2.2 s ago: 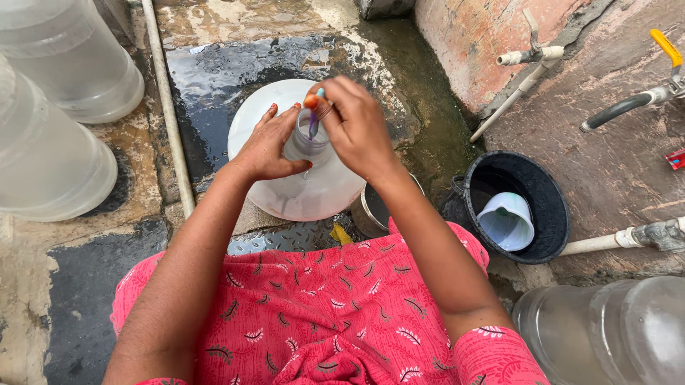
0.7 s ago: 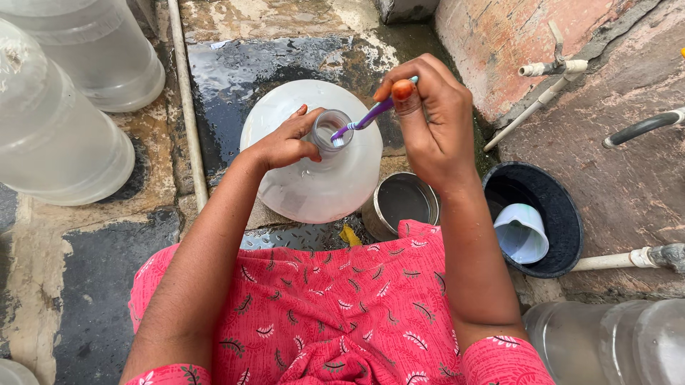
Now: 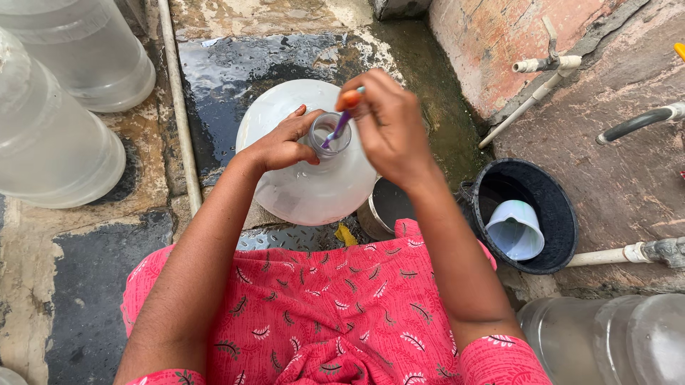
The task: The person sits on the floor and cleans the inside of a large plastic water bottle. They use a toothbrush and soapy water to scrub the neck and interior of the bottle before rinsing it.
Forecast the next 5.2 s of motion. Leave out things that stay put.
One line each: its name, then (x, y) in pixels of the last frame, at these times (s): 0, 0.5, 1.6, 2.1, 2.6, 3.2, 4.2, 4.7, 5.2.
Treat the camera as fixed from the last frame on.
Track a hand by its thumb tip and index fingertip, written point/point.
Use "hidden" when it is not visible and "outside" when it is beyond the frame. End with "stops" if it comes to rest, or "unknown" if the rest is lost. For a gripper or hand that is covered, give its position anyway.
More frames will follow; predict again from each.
purple and teal toothbrush: (342, 121) (353, 123) (337, 123) (364, 111) (364, 116) (336, 126) (356, 110) (366, 115) (369, 123)
left hand: (316, 166)/(333, 117) (315, 167)/(333, 121) (330, 170)/(342, 111) (327, 166)/(338, 115) (323, 166)/(333, 113) (326, 166)/(335, 115) (329, 140)/(332, 110) (322, 165)/(336, 114) (321, 165)/(334, 115)
right hand: (357, 98)/(350, 108) (362, 101)/(359, 108) (335, 103)/(344, 108) (384, 88)/(377, 101) (387, 99)/(377, 103) (344, 116)/(344, 112) (371, 89)/(368, 98) (380, 95)/(378, 107) (385, 114)/(386, 120)

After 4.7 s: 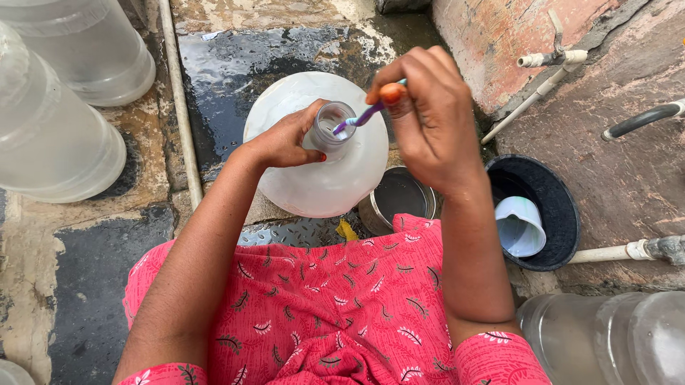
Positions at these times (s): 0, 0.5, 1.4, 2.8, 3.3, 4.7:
purple and teal toothbrush: (368, 111) (372, 119) (333, 116) (330, 126) (329, 120) (334, 117)
left hand: (323, 162)/(338, 110) (323, 162)/(336, 111) (343, 148)/(331, 92) (316, 159)/(338, 110) (324, 160)/(338, 107) (323, 156)/(335, 114)
right hand: (383, 91)/(381, 103) (388, 110)/(389, 116) (334, 106)/(336, 107) (334, 96)/(332, 97) (335, 96)/(332, 95) (344, 101)/(345, 102)

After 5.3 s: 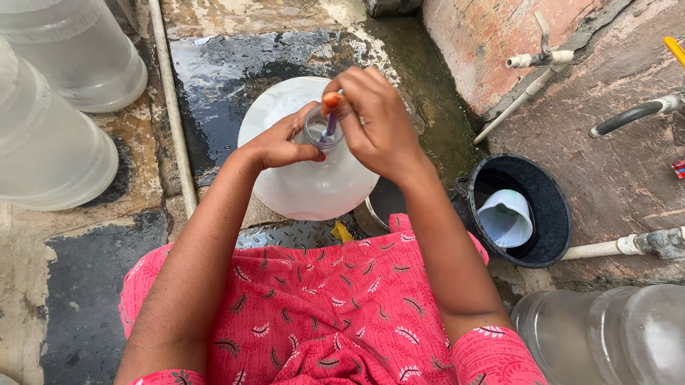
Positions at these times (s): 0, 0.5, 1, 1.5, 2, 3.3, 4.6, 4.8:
purple and teal toothbrush: (332, 120) (336, 123) (342, 123) (352, 129) (348, 130) (325, 127) (336, 120) (331, 120)
left hand: (320, 160)/(332, 117) (320, 162)/(334, 118) (322, 164)/(338, 123) (320, 168)/(337, 131) (323, 164)/(336, 128) (322, 169)/(334, 108) (301, 158)/(327, 124) (303, 158)/(329, 119)
right hand: (335, 97)/(339, 105) (341, 109)/(343, 115) (348, 100)/(350, 112) (358, 110)/(362, 120) (352, 119)/(358, 121) (329, 102)/(328, 109) (353, 113)/(342, 109) (345, 111)/(339, 107)

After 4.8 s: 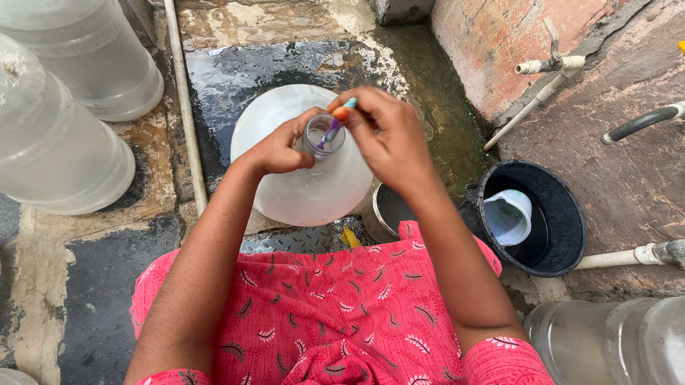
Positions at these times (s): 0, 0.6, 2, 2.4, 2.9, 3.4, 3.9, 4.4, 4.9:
purple and teal toothbrush: (335, 125) (321, 132) (338, 130) (342, 137) (354, 130) (354, 128) (329, 125) (331, 127) (342, 125)
left hand: (309, 163)/(334, 125) (312, 165)/(333, 117) (317, 170)/(338, 138) (312, 165)/(334, 132) (311, 166)/(334, 131) (316, 165)/(334, 126) (326, 170)/(328, 116) (323, 173)/(334, 113) (309, 167)/(336, 130)
right hand: (348, 116)/(343, 113) (320, 113)/(322, 106) (345, 113)/(342, 117) (358, 131)/(352, 127) (366, 119)/(364, 123) (357, 113)/(356, 115) (339, 111)/(329, 115) (335, 106)/(332, 115) (356, 104)/(349, 113)

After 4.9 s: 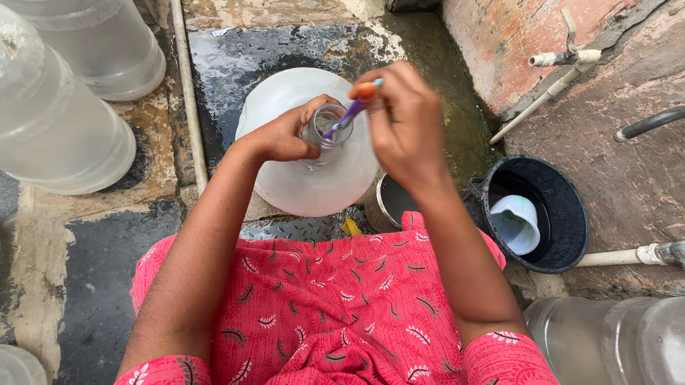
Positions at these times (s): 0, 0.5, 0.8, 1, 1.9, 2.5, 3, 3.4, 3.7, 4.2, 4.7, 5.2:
purple and teal toothbrush: (352, 111) (357, 111) (354, 112) (369, 112) (351, 111) (336, 132) (345, 110) (343, 116) (338, 120) (339, 121) (346, 119) (341, 127)
left hand: (315, 154)/(343, 116) (316, 151)/(342, 120) (313, 148)/(340, 118) (315, 145)/(339, 118) (316, 148)/(342, 119) (321, 162)/(349, 114) (319, 158)/(346, 121) (315, 165)/(350, 117) (312, 161)/(346, 116) (310, 159)/(336, 116) (347, 157)/(335, 104) (331, 172)/(341, 117)
right hand: (368, 89)/(360, 99) (377, 91)/(369, 99) (372, 90)/(364, 98) (388, 94)/(381, 100) (364, 88)/(358, 98) (345, 126)/(342, 116) (359, 81)/(351, 95) (347, 89)/(348, 101) (340, 96)/(340, 104) (346, 107)/(342, 102) (355, 100)/(353, 101) (344, 103)/(345, 109)

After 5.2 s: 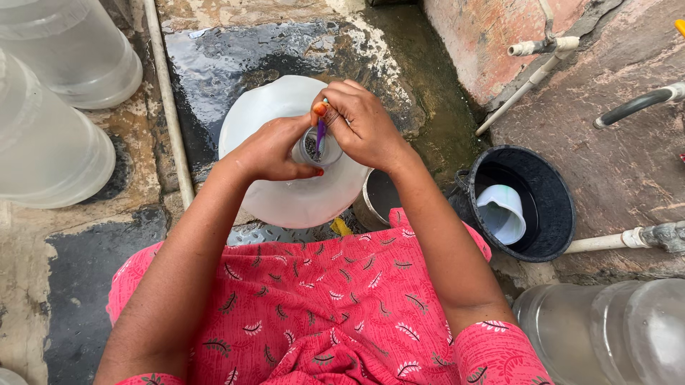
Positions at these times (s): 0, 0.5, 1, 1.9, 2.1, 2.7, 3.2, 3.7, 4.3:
large translucent plastic water bottle: (294, 152) (292, 146) (290, 146) (291, 142) (292, 145) (300, 138) stops
purple and teal toothbrush: (320, 129) (333, 112) (326, 117) (316, 121) (326, 116) (335, 101) (330, 107) stops
left hand: (315, 175)/(322, 119) (304, 167)/(321, 117) (301, 163)/(319, 123) (301, 160)/(318, 120) (300, 161)/(318, 125) (328, 150)/(316, 100) (330, 147)/(312, 103) (324, 149)/(316, 103) (327, 147)/(309, 91)
right hand: (321, 106)/(323, 112) (342, 81)/(339, 96) (335, 93)/(332, 105) (325, 102)/(322, 103) (333, 94)/(332, 100) (343, 77)/(340, 87) (333, 78)/(332, 91) (333, 85)/(332, 91) (336, 89)/(337, 94)

